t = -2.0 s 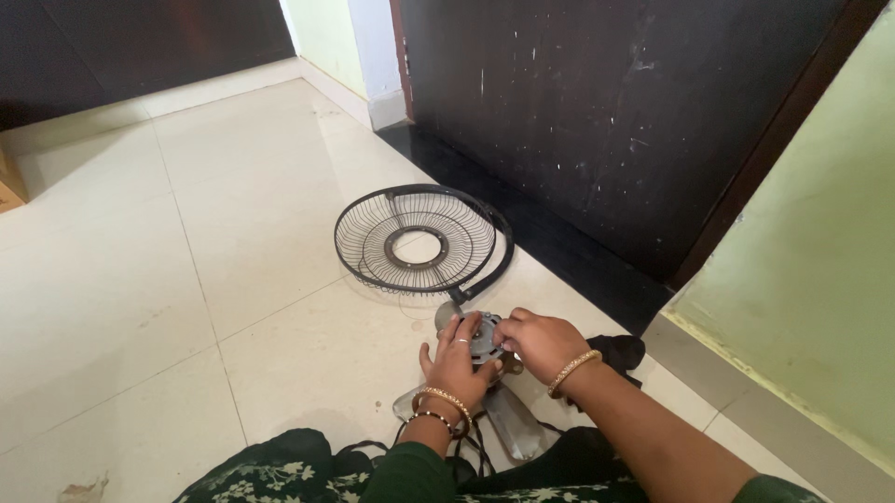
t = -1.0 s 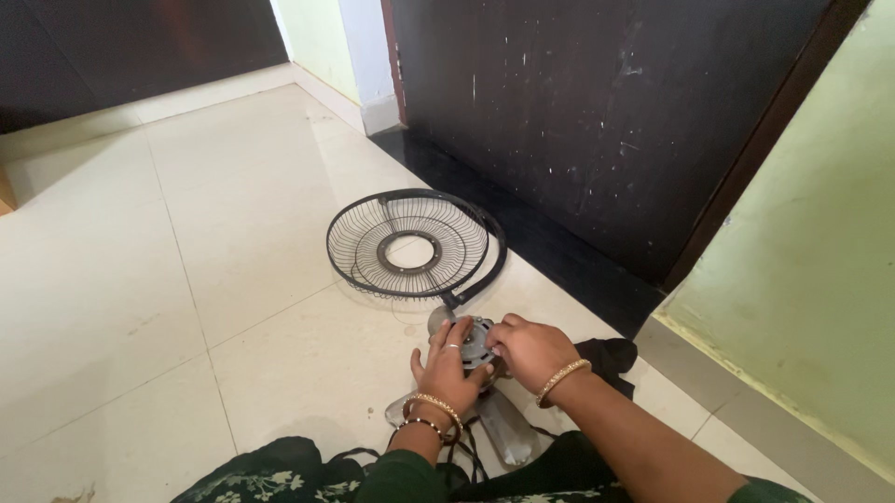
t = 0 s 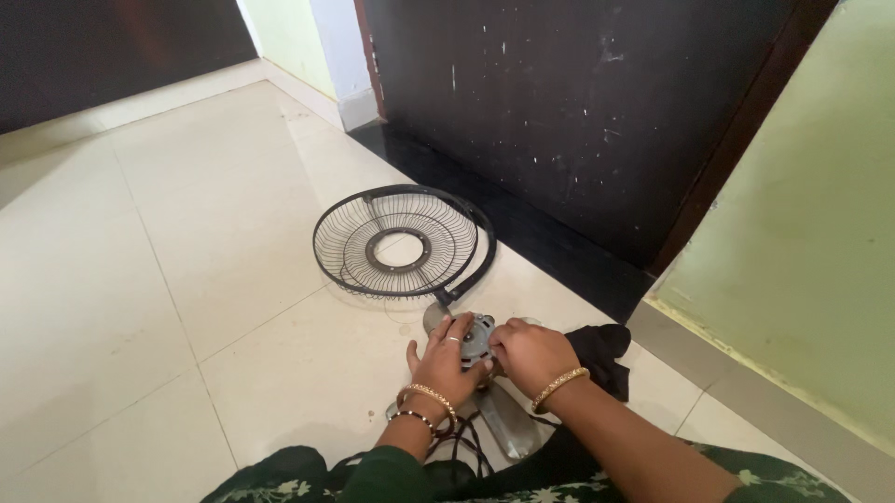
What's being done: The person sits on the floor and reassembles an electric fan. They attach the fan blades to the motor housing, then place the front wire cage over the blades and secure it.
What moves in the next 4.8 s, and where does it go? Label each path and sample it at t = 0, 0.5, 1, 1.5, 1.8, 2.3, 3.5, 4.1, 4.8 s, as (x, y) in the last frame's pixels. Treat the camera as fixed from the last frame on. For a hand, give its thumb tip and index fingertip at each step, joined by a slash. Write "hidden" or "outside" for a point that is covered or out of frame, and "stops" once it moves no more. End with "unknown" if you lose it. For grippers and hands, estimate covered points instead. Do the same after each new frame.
left hand: (489, 368)/(470, 317) (489, 368)/(474, 316) (486, 370)/(473, 313) (484, 365)/(479, 333) (487, 368)/(491, 353) (493, 354)/(482, 346) (493, 354)/(482, 344) (491, 356)/(485, 353) (493, 354)/(483, 352)
right hand: (497, 346)/(499, 347) (497, 358)/(507, 352) (498, 356)/(492, 351) (494, 348)/(498, 350) (514, 341)/(513, 328) (504, 343)/(501, 341) stops

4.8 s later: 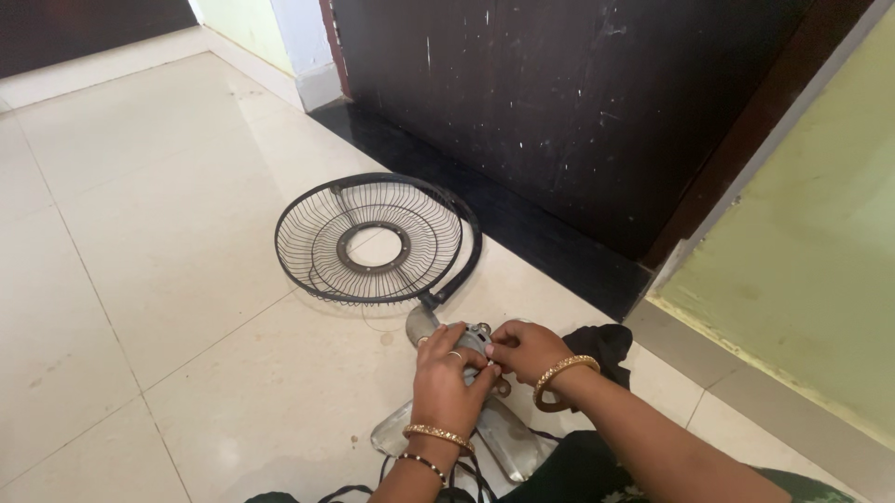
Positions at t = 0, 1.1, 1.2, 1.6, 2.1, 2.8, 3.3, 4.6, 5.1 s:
left hand: (495, 369)/(483, 367) (498, 377)/(472, 332) (495, 379)/(467, 329) (495, 380)/(464, 325) (494, 387)/(466, 324) (489, 391)/(468, 326) (486, 391)/(467, 322) (492, 394)/(462, 325) (493, 389)/(461, 325)
right hand: (488, 349)/(493, 347) (506, 357)/(506, 346) (507, 361)/(500, 355) (496, 375)/(490, 368) (500, 384)/(500, 370) (492, 378)/(504, 367) (493, 376)/(508, 367) (482, 352)/(496, 347) (498, 368)/(501, 367)

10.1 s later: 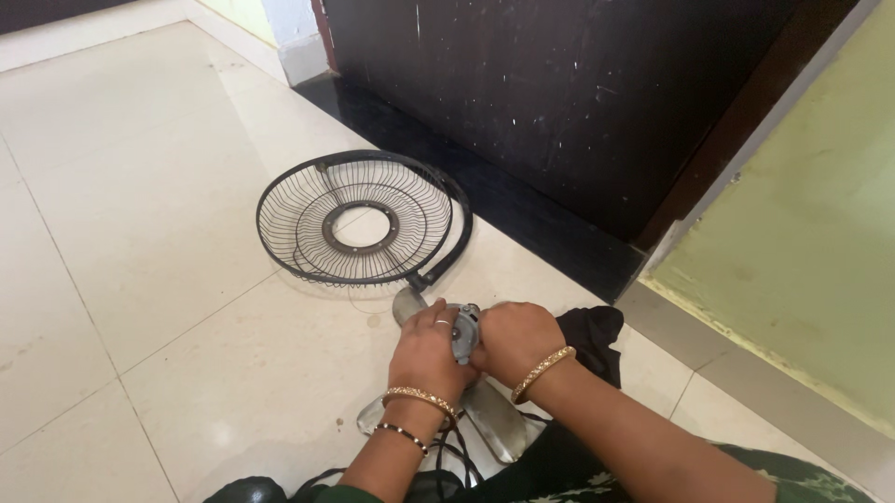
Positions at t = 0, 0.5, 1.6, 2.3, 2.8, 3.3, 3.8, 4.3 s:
left hand: (474, 374)/(454, 307) (482, 370)/(443, 304) (459, 383)/(474, 313) (484, 361)/(480, 315) (490, 346)/(478, 324) (489, 345)/(478, 325) (470, 338)/(472, 308) (472, 339)/(472, 302)
right hand: (481, 351)/(496, 342) (480, 345)/(487, 349) (476, 294)/(479, 339) (478, 305)/(475, 344) (478, 308)/(474, 340) (479, 314)/(480, 346) (481, 313)/(482, 340) (482, 314)/(486, 340)

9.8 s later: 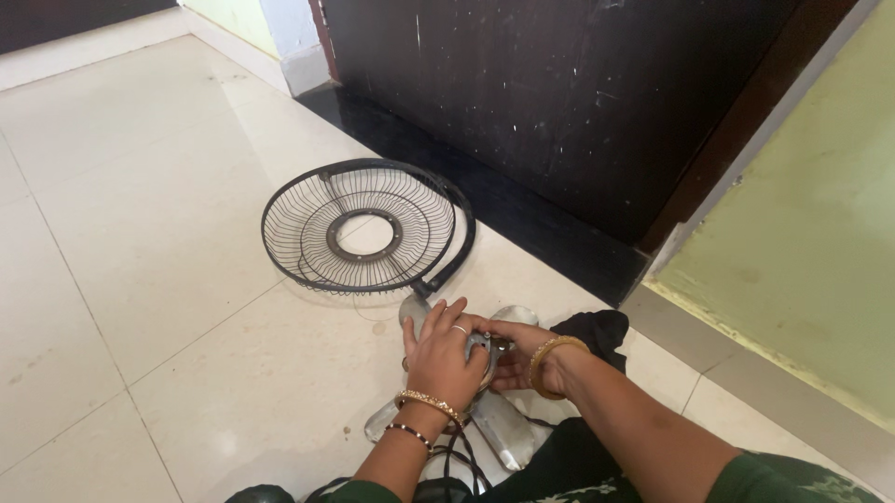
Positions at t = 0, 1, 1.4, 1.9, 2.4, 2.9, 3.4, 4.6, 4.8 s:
left hand: (478, 350)/(479, 329) (479, 349)/(479, 328) (478, 350)/(478, 331) (481, 350)/(485, 330) (487, 364)/(453, 288) (486, 364)/(484, 314) (476, 329)/(481, 320) (472, 328)/(488, 306) (484, 323)/(475, 318)
right hand: (480, 320)/(479, 350) (483, 319)/(478, 352) (480, 319)/(478, 351) (482, 320)/(482, 352) (489, 311)/(489, 331) (482, 332)/(481, 332) (479, 331)/(483, 329) stops

